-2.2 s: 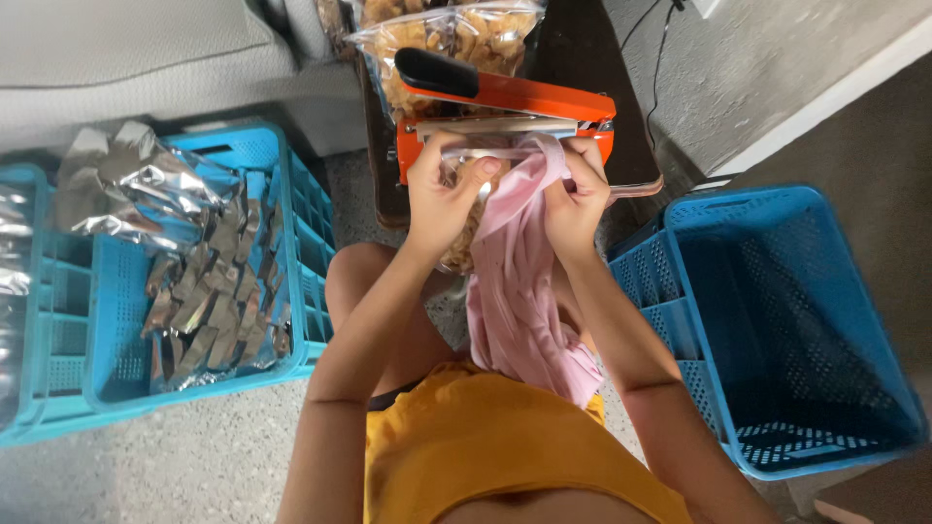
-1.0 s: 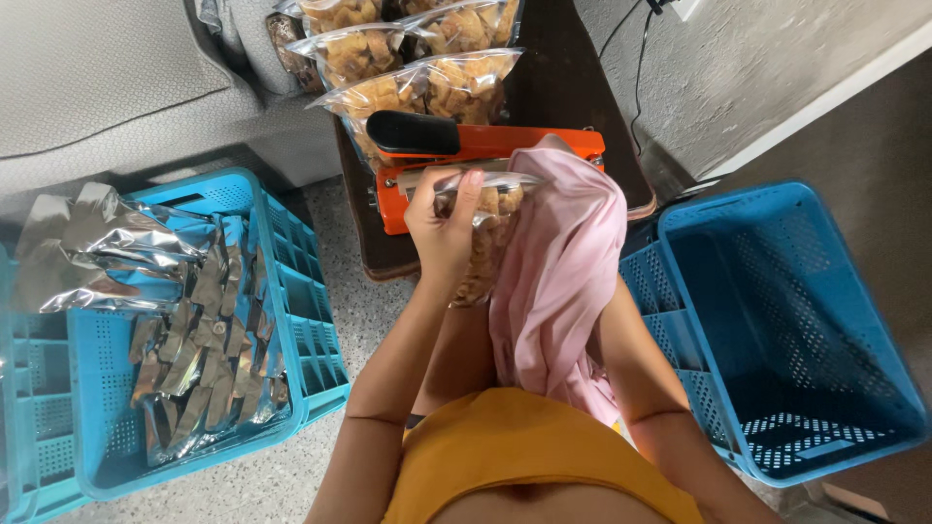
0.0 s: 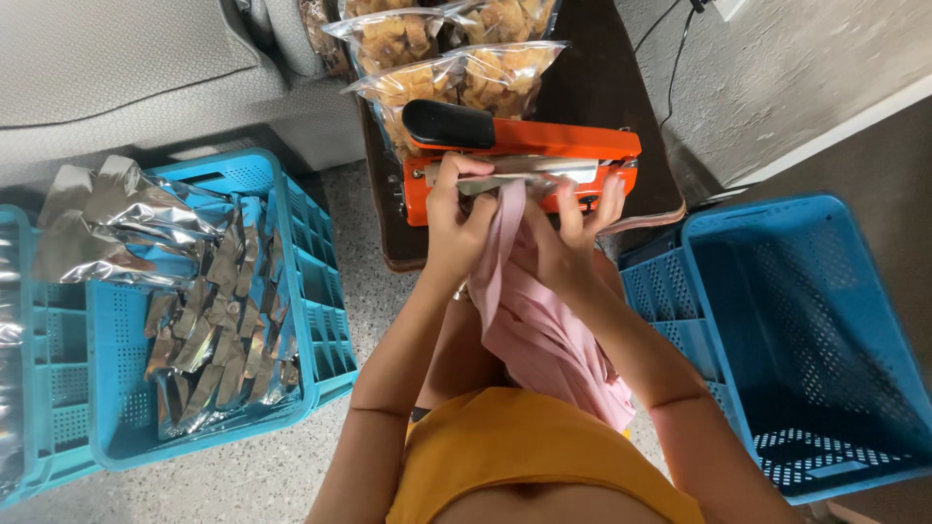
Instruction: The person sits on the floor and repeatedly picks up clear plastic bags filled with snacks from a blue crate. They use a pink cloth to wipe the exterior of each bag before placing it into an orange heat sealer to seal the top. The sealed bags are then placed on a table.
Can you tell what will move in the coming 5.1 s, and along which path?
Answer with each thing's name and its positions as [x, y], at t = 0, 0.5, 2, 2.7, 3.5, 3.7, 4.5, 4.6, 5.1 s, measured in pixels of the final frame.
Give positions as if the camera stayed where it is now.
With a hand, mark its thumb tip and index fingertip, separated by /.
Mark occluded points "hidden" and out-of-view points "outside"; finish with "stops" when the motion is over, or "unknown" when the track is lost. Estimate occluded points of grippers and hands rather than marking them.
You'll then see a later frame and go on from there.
pink cloth: [536, 320] [543, 308] [581, 295] [566, 306] [563, 316] [570, 312] [513, 337] [527, 326] [557, 327]
clear foil-backed snack bag: [488, 233] [492, 235] [496, 234] [495, 252] [497, 238] [503, 233] [489, 208] [500, 199] [551, 213]
left hand: [487, 191]/[487, 172] [508, 189]/[515, 178] [466, 193]/[465, 194] [507, 206]/[524, 181] [469, 191]/[472, 190] [451, 153]/[452, 151] [416, 92]/[448, 101] [399, 130]/[451, 101] [577, 306]/[504, 202]
right hand: [505, 231]/[526, 200] [540, 197]/[530, 187] [581, 187]/[602, 171] [565, 219]/[560, 194] [583, 226]/[580, 205] [577, 223]/[579, 193] [490, 286]/[506, 244] [506, 277]/[520, 235] [547, 266]/[552, 203]

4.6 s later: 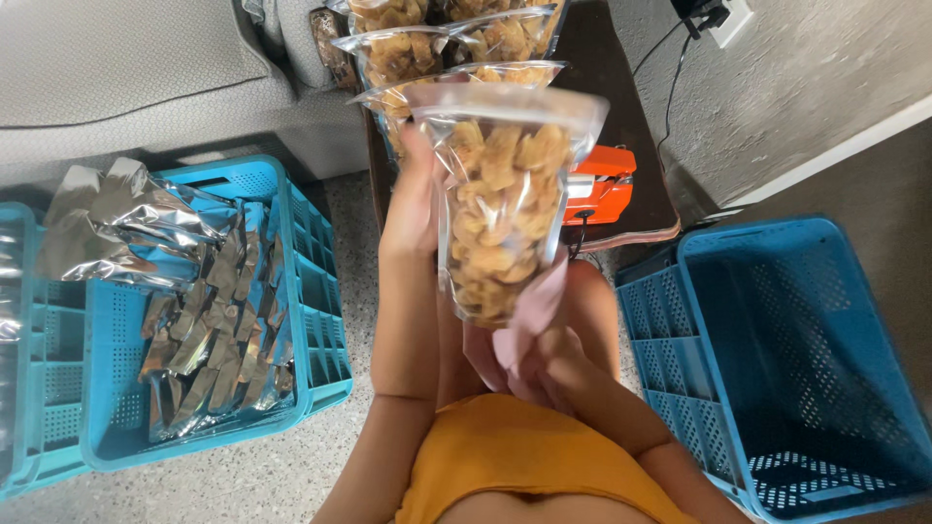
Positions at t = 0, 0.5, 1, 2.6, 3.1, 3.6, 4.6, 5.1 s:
pink cloth: [527, 327] [556, 329] [535, 312] [619, 304] [609, 297] [598, 301] [565, 281] [529, 250]
clear foil-backed snack bag: [502, 204] [551, 217] [482, 223] hidden [573, 30] [576, 16] stops
left hand: [407, 135]/[457, 110] [576, 306]/[506, 206] [471, 290]/[442, 208] unknown
right hand: [508, 279]/[522, 239] [547, 268]/[553, 209] [494, 292]/[536, 225] [719, 266]/[677, 243] [679, 256]/[670, 235] [653, 252]/[635, 230] [596, 217]/[590, 196] [547, 199]/[540, 182]

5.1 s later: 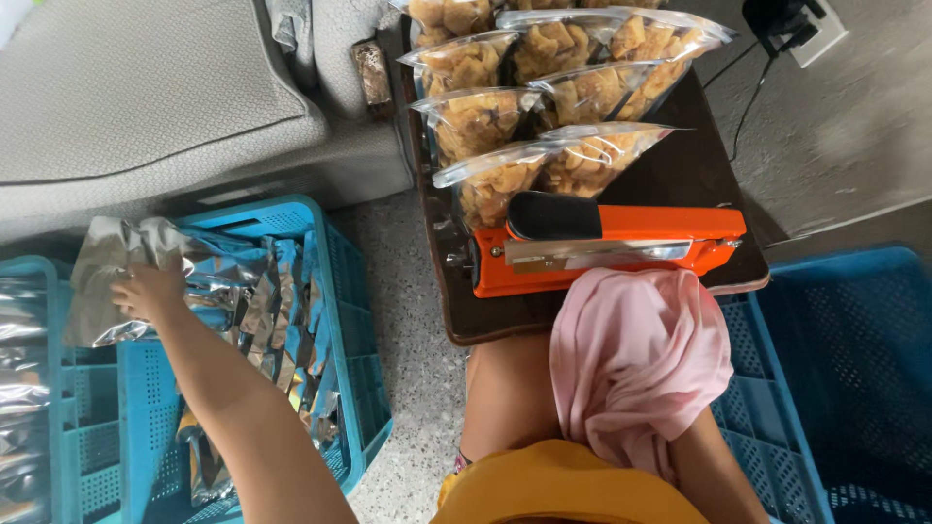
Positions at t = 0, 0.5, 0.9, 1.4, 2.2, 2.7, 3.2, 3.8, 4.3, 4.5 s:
pink cloth: [638, 357] [664, 387] [708, 442] [691, 429] [722, 405] [687, 405] [666, 408] [655, 394] [650, 392] [650, 387]
clear foil-backed snack bag: [182, 265] [193, 287] [459, 382] [609, 380] [610, 368] [612, 362] [594, 382] [588, 382] stops
left hand: [182, 250]/[131, 262] [216, 283]/[214, 284] [421, 395]/[415, 388] [605, 363]/[585, 322] [619, 328]/[618, 316] [629, 345]/[639, 317] [609, 334]/[628, 311] [595, 332]/[616, 314] [601, 345]/[623, 324] [589, 338]/[613, 320]
right hand: [660, 301]/[645, 276] [662, 324]/[641, 303] [669, 374]/[643, 353] [678, 364]/[654, 329] [726, 359]/[698, 326] [662, 391]/[641, 346] [637, 377]/[633, 330] [636, 358]/[652, 309] [642, 352]/[651, 314] [648, 337]/[651, 298]

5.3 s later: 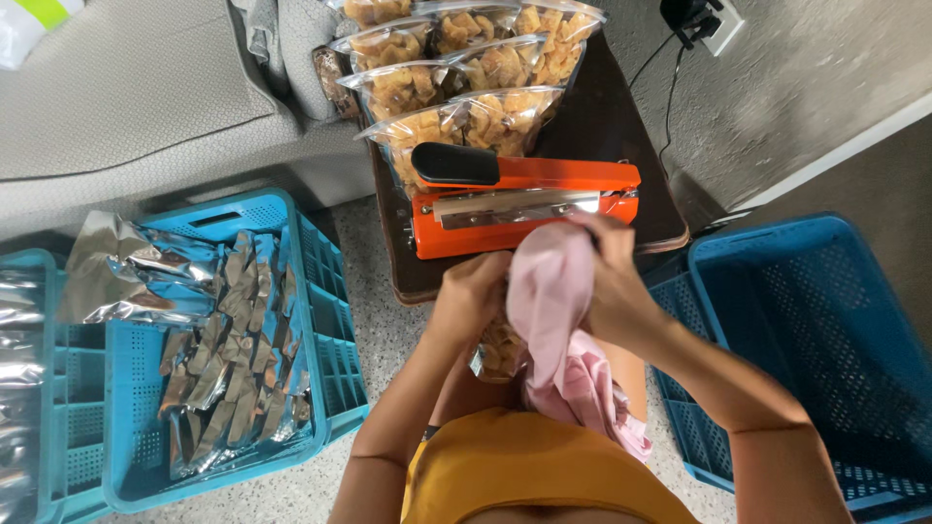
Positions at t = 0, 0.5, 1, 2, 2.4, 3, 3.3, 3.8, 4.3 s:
pink cloth: [561, 327] [539, 332] [558, 329] [516, 340] [508, 336] [494, 338] [510, 309] [544, 354] [560, 334]
clear foil-backed snack bag: [499, 332] [491, 338] [491, 317] [481, 320] [482, 302] [460, 264] [476, 273] [505, 234] [546, 227]
left hand: [498, 274]/[508, 261] [505, 279]/[499, 263] [452, 256]/[463, 248] [499, 242]/[514, 244] [491, 230]/[502, 242] [461, 200]/[477, 210] [500, 206]/[508, 214] [407, 171]/[440, 134] [554, 296]/[527, 224]
right hand: [552, 298]/[542, 263] [545, 293]/[544, 272] [578, 292]/[585, 265] [484, 338]/[502, 277] [476, 344]/[488, 305] [456, 357]/[489, 299] [467, 338]/[516, 268] [489, 303]/[525, 245] [521, 264]/[562, 206]

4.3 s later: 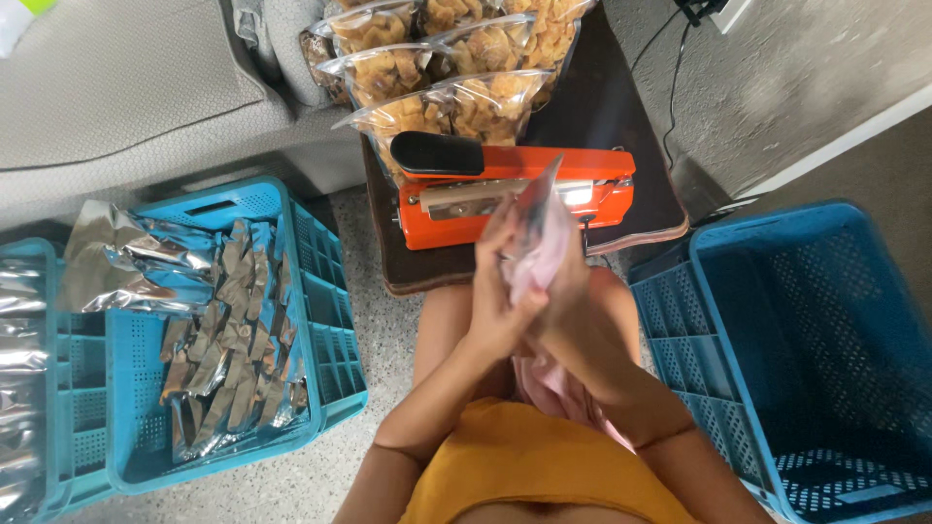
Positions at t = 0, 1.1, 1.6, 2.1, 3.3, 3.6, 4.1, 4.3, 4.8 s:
pink cloth: [548, 327] [550, 318] [551, 320] [554, 319] [537, 311] [520, 305] [502, 292] [501, 291] [515, 289]
clear foil-backed snack bag: [533, 218] [613, 85] [593, 75] [579, 68] [545, 80] stops
clear foil-backed snack bag: [122, 265] [122, 265] [122, 265] [122, 265] [122, 265] [103, 255] [106, 265] [105, 265] [110, 260]
left hand: [539, 290]/[513, 216] outside unknown
right hand: [508, 256]/[550, 196] [551, 255]/[562, 232] [540, 257]/[548, 237] [541, 254]/[546, 240] [525, 269]/[528, 236] [505, 268]/[510, 225] [481, 282]/[498, 226] [490, 274]/[506, 220] [497, 266]/[517, 209]

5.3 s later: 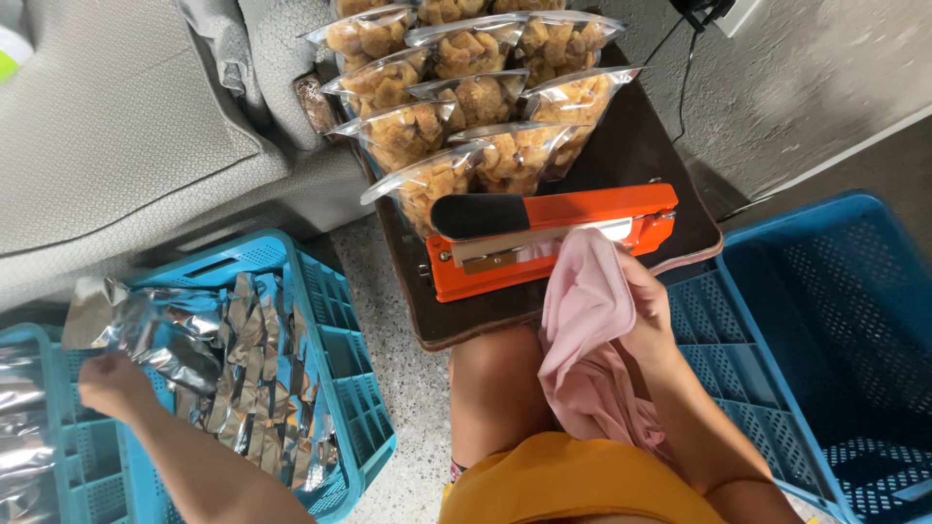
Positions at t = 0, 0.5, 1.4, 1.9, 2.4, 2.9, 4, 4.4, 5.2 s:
pink cloth: [588, 332] [616, 349] [618, 377] [607, 359] [603, 359] [611, 376] [634, 403] [617, 390] [612, 383]
clear foil-backed snack bag: [153, 342] [268, 318] [571, 318] [545, 337] [538, 325] [544, 349] [555, 370] [547, 356] [540, 360]
left hand: [108, 343]/[107, 346] [184, 339]/[181, 349] [601, 357]/[597, 320] [505, 277]/[509, 260] [522, 269]/[519, 267] [556, 283]/[542, 255] [550, 294]/[558, 276] [520, 292]/[540, 281] [513, 299]/[532, 284]
right hand: [598, 302]/[597, 249] [654, 322]/[607, 251] [613, 333]/[598, 310] [603, 298]/[599, 279] [606, 290]/[598, 285] [561, 332]/[580, 288] [575, 340]/[571, 303] [580, 322]/[581, 290] [593, 283]/[597, 281]

